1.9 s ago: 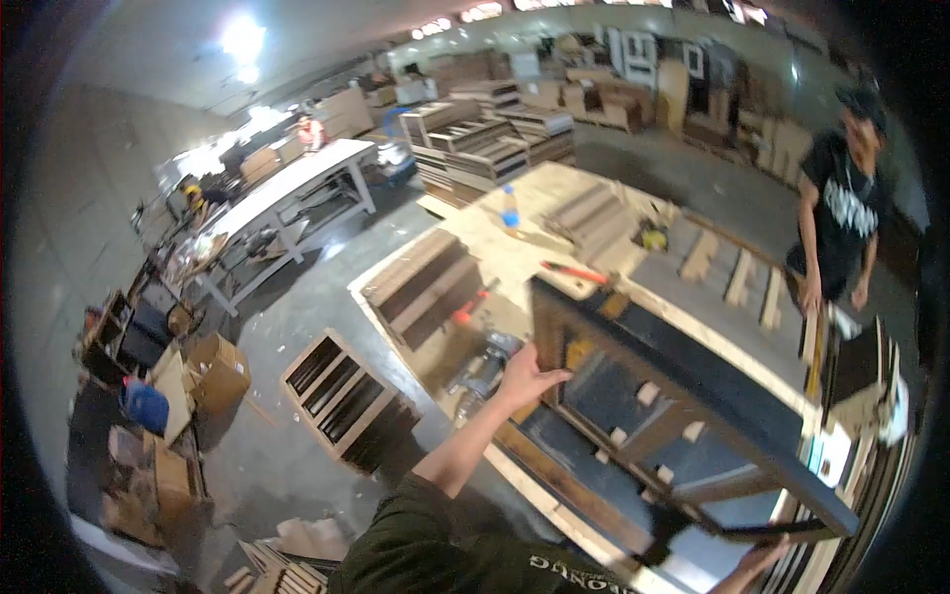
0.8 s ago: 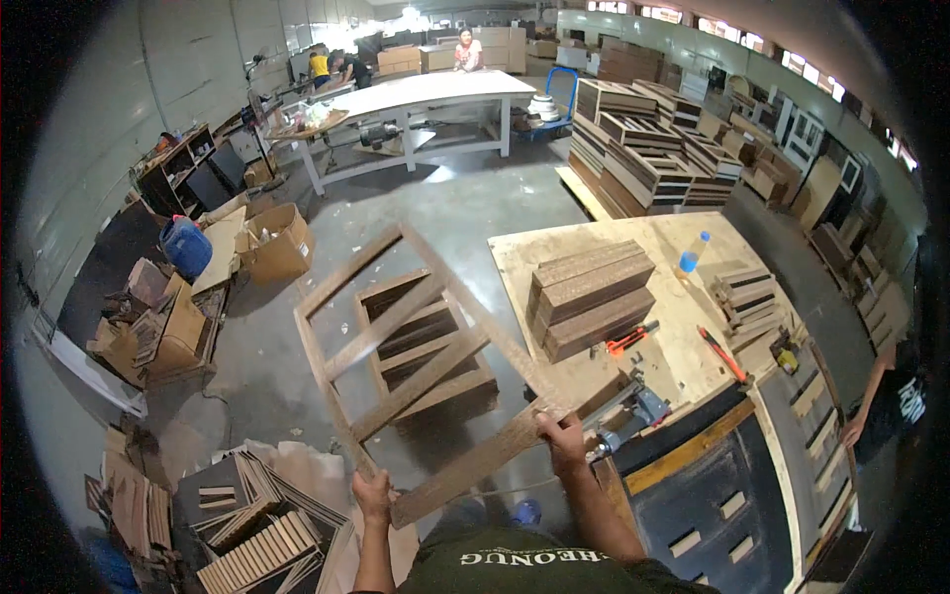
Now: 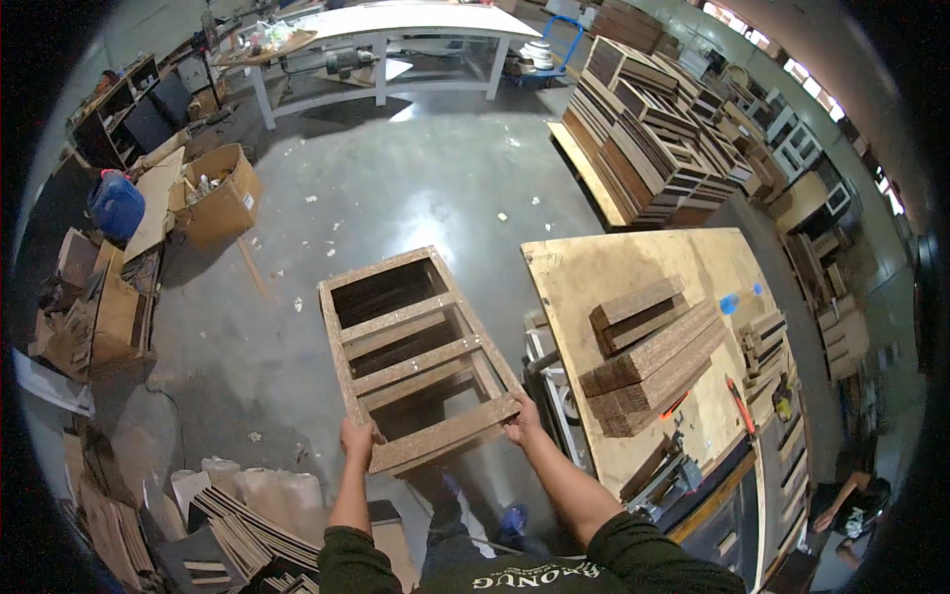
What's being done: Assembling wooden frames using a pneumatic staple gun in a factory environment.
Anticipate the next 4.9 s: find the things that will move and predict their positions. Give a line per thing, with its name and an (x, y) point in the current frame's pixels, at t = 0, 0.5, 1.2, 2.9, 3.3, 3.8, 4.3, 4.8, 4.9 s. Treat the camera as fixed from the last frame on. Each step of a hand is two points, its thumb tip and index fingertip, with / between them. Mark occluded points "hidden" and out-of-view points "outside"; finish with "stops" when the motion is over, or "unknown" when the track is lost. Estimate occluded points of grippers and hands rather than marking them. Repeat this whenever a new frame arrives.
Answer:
wide short wooden board: hidden hidden (666, 325) (703, 520) (688, 487) (710, 521) (715, 530) stops
left hand: (368, 423)/(361, 419) (397, 445)/(363, 428) (633, 383)/(651, 321) (664, 540)/(687, 515) (651, 513)/(670, 487) (681, 548)/(699, 526) (708, 572)/(730, 556) outside outside
right hand: (513, 392)/(503, 392) (494, 467)/(494, 462) (553, 537)/(554, 511) outside outside outside unknown

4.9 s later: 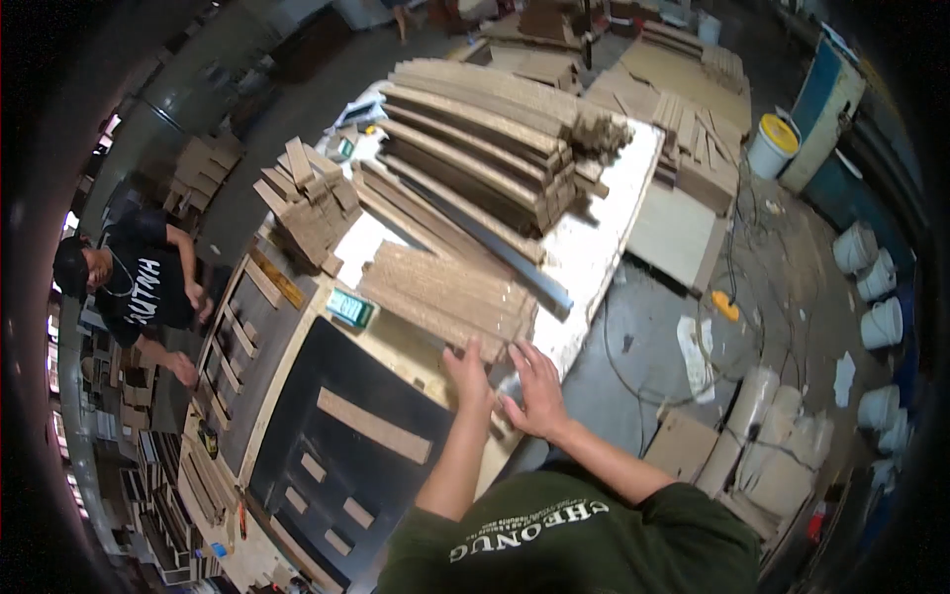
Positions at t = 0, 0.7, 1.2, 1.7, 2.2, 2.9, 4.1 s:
wide short wooden board: (374, 425) (374, 425) (374, 425) (374, 425) (374, 425) (368, 412) (391, 412)
short wooden slat: (427, 316) (402, 382) (348, 484) (313, 531) (324, 504) (330, 511) (322, 528)
short wooden slat: hidden (436, 309) (440, 305) (376, 385) (337, 477) (342, 491) (342, 491)
left hand: (471, 343)/(456, 346) (423, 413)/(428, 406) (392, 510)/(385, 505) (358, 550)/(351, 552) (369, 529)/(338, 527) (376, 536)/(342, 533) (441, 450)/(407, 436)
right hand: (505, 405)/(512, 353) (501, 341)/(496, 316) (509, 340)/(510, 304) (440, 415)/(431, 389) (390, 505)/(372, 473) (401, 449)/(393, 418) (554, 200)/(558, 168)

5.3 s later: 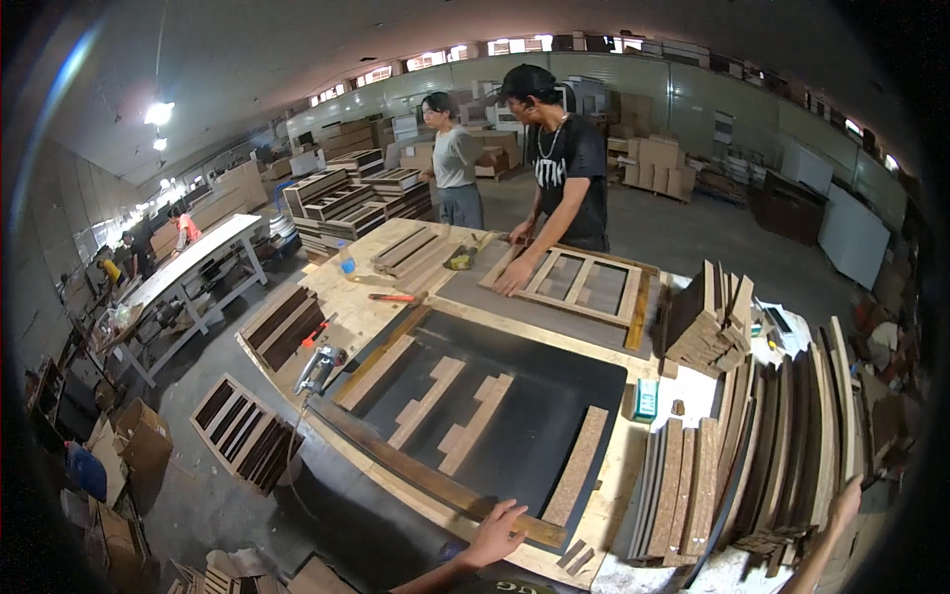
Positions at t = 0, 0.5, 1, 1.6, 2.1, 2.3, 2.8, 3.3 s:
long wooden rail: (834, 408) (647, 393) (415, 430) (466, 408) stops
long wooden rail: (849, 401) (674, 379) (434, 420) (469, 402) (421, 443) (417, 449) (407, 464) (407, 464)
left hand: (525, 532)/(524, 507) (447, 480)/(448, 455) (394, 411)/(415, 415) (408, 421)/(414, 421) (436, 445)/(441, 432) (437, 466)/(437, 453) (430, 474)/(418, 473) (431, 473)/(418, 474)
right hand: (854, 475)/(856, 477) (683, 550)/(709, 528) (485, 518)/(507, 505) (519, 501)/(534, 496) (500, 517)/(518, 508) (503, 519)/(520, 509) (492, 528)/(508, 522) (488, 526)/(507, 519)

